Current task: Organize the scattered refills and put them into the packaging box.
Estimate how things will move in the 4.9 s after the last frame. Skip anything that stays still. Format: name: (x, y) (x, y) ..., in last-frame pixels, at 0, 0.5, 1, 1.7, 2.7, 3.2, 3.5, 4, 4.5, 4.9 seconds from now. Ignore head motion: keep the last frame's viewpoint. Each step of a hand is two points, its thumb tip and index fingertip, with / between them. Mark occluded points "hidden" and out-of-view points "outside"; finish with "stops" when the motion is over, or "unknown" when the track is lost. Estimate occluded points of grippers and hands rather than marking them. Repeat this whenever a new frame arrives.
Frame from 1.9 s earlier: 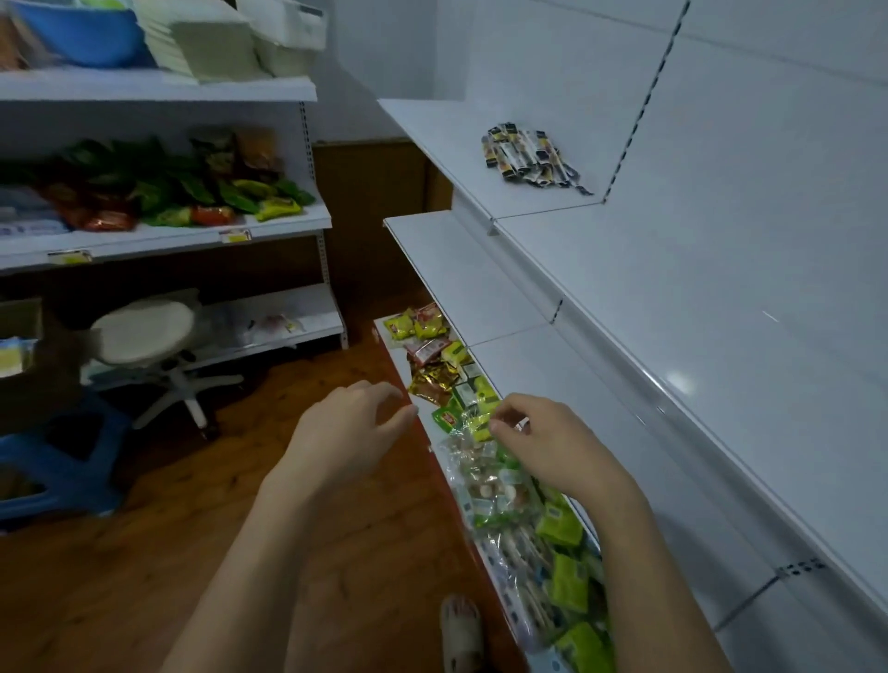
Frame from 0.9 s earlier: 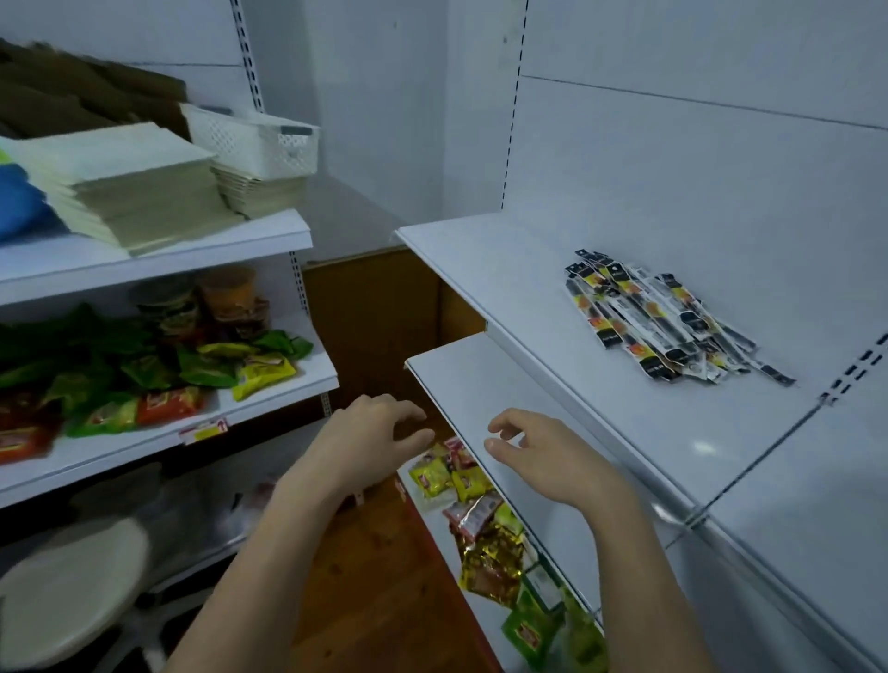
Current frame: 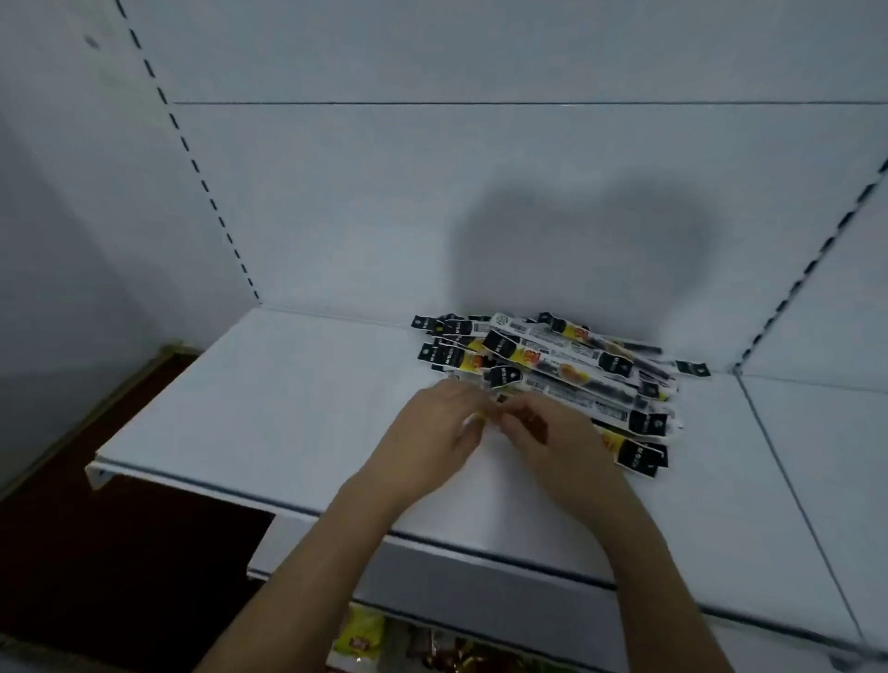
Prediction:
bunch of packaged pen refills: hidden (530, 444) (558, 435) (528, 456) (442, 383) (537, 359) (514, 328) (440, 371) (447, 381) (437, 381)
small bunch of packaged pen refills: hidden hidden hidden hidden hidden hidden hidden (581, 411) (567, 417) (559, 426)
left hand: (475, 424)/(493, 418) (501, 431)/(501, 428) (479, 429)/(510, 423) (479, 438)/(510, 431) (456, 359)/(470, 377) (549, 363)/(545, 357) (505, 333)/(502, 329) (450, 340)/(472, 372) (460, 371)/(472, 391) (455, 368)/(452, 395)
right hand: (504, 418)/(493, 421) (586, 478)/(575, 468) (632, 483)/(658, 452) (640, 493)/(679, 454) (534, 423)/(524, 432) (554, 459)/(540, 441) (578, 439)/(570, 421) (579, 416)/(576, 415) (545, 406)/(564, 425) (551, 419)/(550, 407)

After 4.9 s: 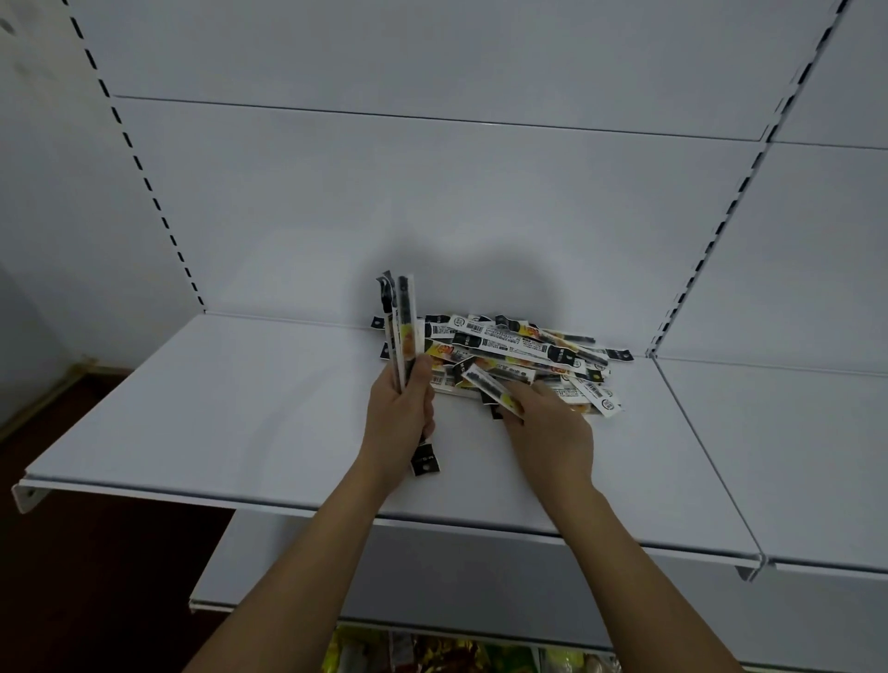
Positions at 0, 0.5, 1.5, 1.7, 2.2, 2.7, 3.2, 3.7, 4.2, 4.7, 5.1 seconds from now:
bunch of packaged pen refills: (408, 369) (411, 372) (421, 385) (418, 401) (596, 497) outside outside outside outside outside outside
small bunch of packaged pen refills: (516, 407) (525, 356) (547, 385) (522, 409) outside hidden hidden outside outside outside outside
left hand: (425, 356)/(423, 381) (431, 361)/(429, 384) (441, 387)/(439, 397) (440, 400)/(429, 424) (621, 512)/(618, 537) outside outside outside outside outside outside
right hand: (509, 401)/(507, 391) (505, 347)/(515, 367) (499, 360)/(501, 381) (495, 398)/(505, 451) (830, 665)/outside unknown

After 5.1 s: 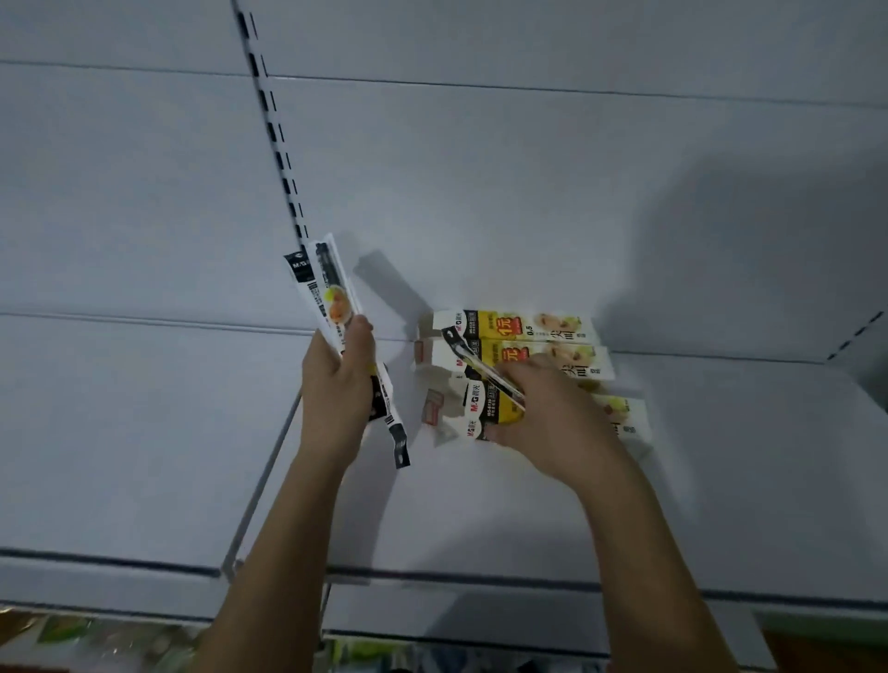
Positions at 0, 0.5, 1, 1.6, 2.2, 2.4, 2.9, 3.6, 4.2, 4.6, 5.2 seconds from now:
bunch of packaged pen refills: (348, 344) (315, 324) (374, 288) (392, 273) (275, 273) (281, 288) (347, 280) (402, 316) hidden hidden hidden
small bunch of packaged pen refills: (506, 386) (545, 372) (565, 363) (547, 364) (530, 361) (541, 359) (538, 362) (553, 358) (542, 355) (585, 344) (699, 301)
yellow and white refill box: (544, 415) (530, 414) (512, 395) (505, 396) (493, 396) (495, 397) (492, 401) (503, 397) (494, 398) (515, 387) (480, 384)
left hand: (360, 321)/(368, 349) (354, 303)/(343, 301) (433, 291)/(406, 290) (433, 251)/(436, 265) (331, 189)/(322, 282) (276, 216)/(335, 296) (358, 204)/(374, 300) (445, 283)/(374, 188) (445, 301)/(453, 325) (503, 342)/(424, 242) (476, 430)/(490, 340)
right hand: (473, 426)/(485, 384) (496, 427)/(501, 365) (497, 423)/(506, 342) (481, 425)/(490, 350) (467, 416)/(476, 343) (473, 416)/(481, 337) (477, 428)/(480, 347) (492, 421)/(494, 340) (475, 404)/(482, 327) (513, 364)/(526, 312) (673, 249)/(653, 316)

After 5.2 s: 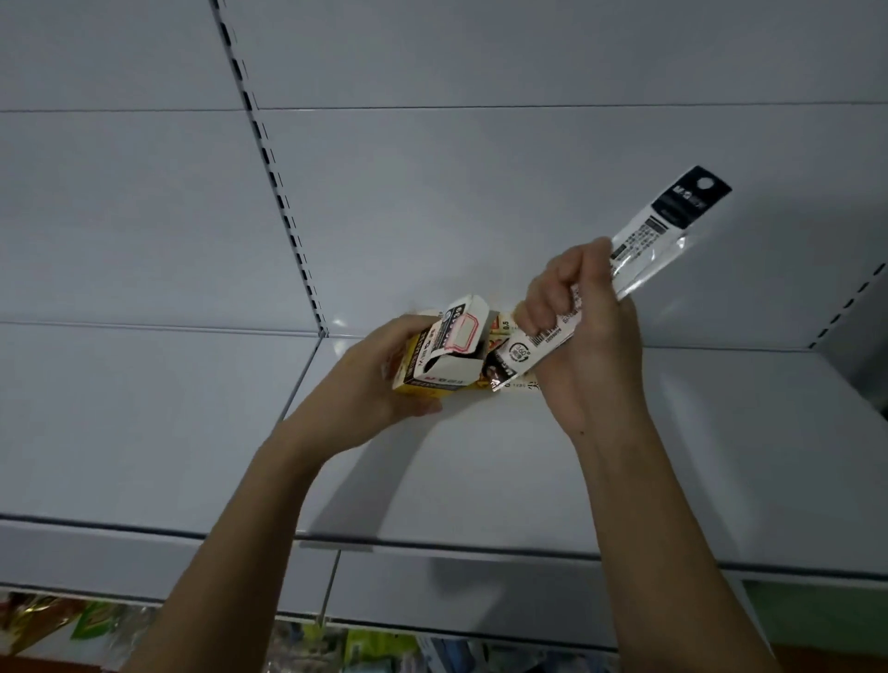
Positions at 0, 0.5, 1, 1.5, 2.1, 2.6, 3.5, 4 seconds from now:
small bunch of packaged pen refills: (608, 280) (555, 264) (528, 285) (478, 300) hidden hidden hidden hidden
yellow and white refill box: (434, 364) (442, 373) (437, 368) (431, 365) (413, 341) (506, 409) (482, 484) hidden
left hand: (439, 408)/(447, 326) (462, 418)/(461, 328) (461, 411)/(456, 325) (459, 401)/(454, 315) (451, 358)/(435, 304) (443, 376)/(443, 364) (19, 596)/(41, 538) outside
right hand: (587, 237)/(567, 294) (486, 262)/(492, 309) (502, 230)/(497, 222) (468, 272)/(474, 265) (425, 315)/(442, 246) (508, 451)/(483, 381) (152, 544)/(174, 506) outside

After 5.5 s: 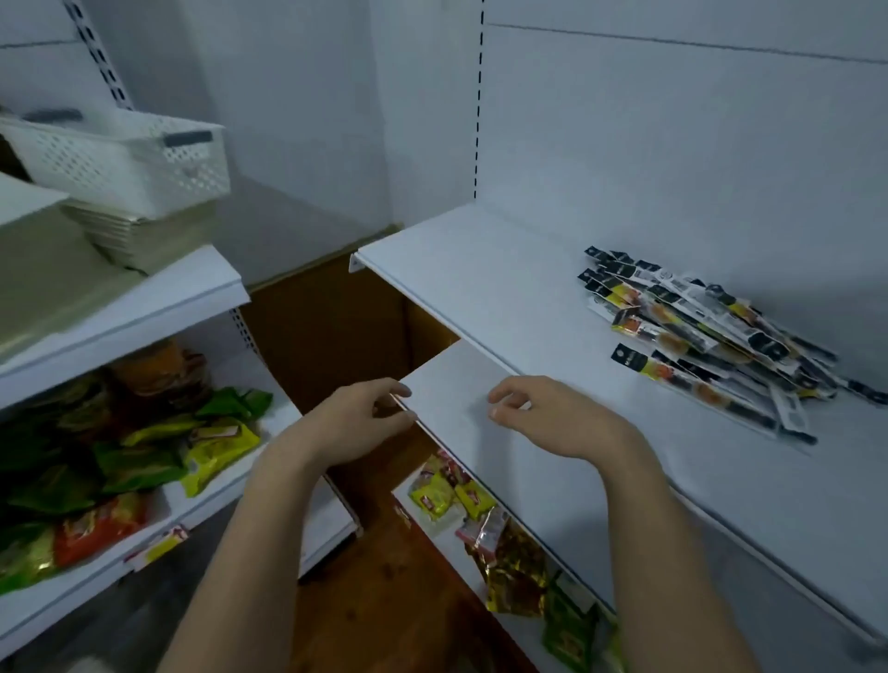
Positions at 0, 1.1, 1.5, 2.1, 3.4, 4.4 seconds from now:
bunch of packaged pen refills: (710, 394) (655, 345) (648, 340) (607, 322) (559, 290) (553, 283)
left hand: (414, 409)/(414, 389) (644, 356)/(657, 364) (639, 352)/(642, 361) (607, 329)/(625, 341) (585, 325)/(575, 317) (578, 324)/(588, 302)
right hand: (487, 403)/(484, 397) (742, 420)/(734, 405) (731, 409)/(733, 393) (718, 382)/(700, 364) (647, 364)/(655, 348) (609, 349)/(611, 351)

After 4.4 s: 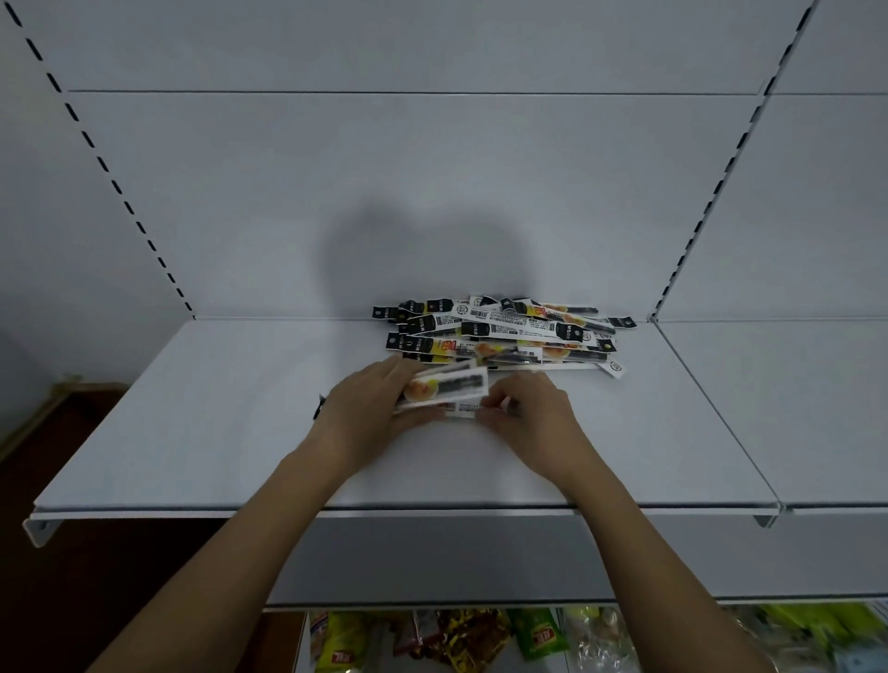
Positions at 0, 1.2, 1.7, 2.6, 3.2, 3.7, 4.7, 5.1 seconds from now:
bunch of packaged pen refills: (405, 394) (453, 364) (448, 367) outside outside outside outside outside
left hand: (438, 408)/(425, 375) (468, 389)/(465, 385) (457, 392)/(450, 392) outside outside outside outside outside
right hand: (476, 410)/(480, 412) (434, 420)/(437, 388) (530, 462)/(533, 445) outside outside outside outside outside

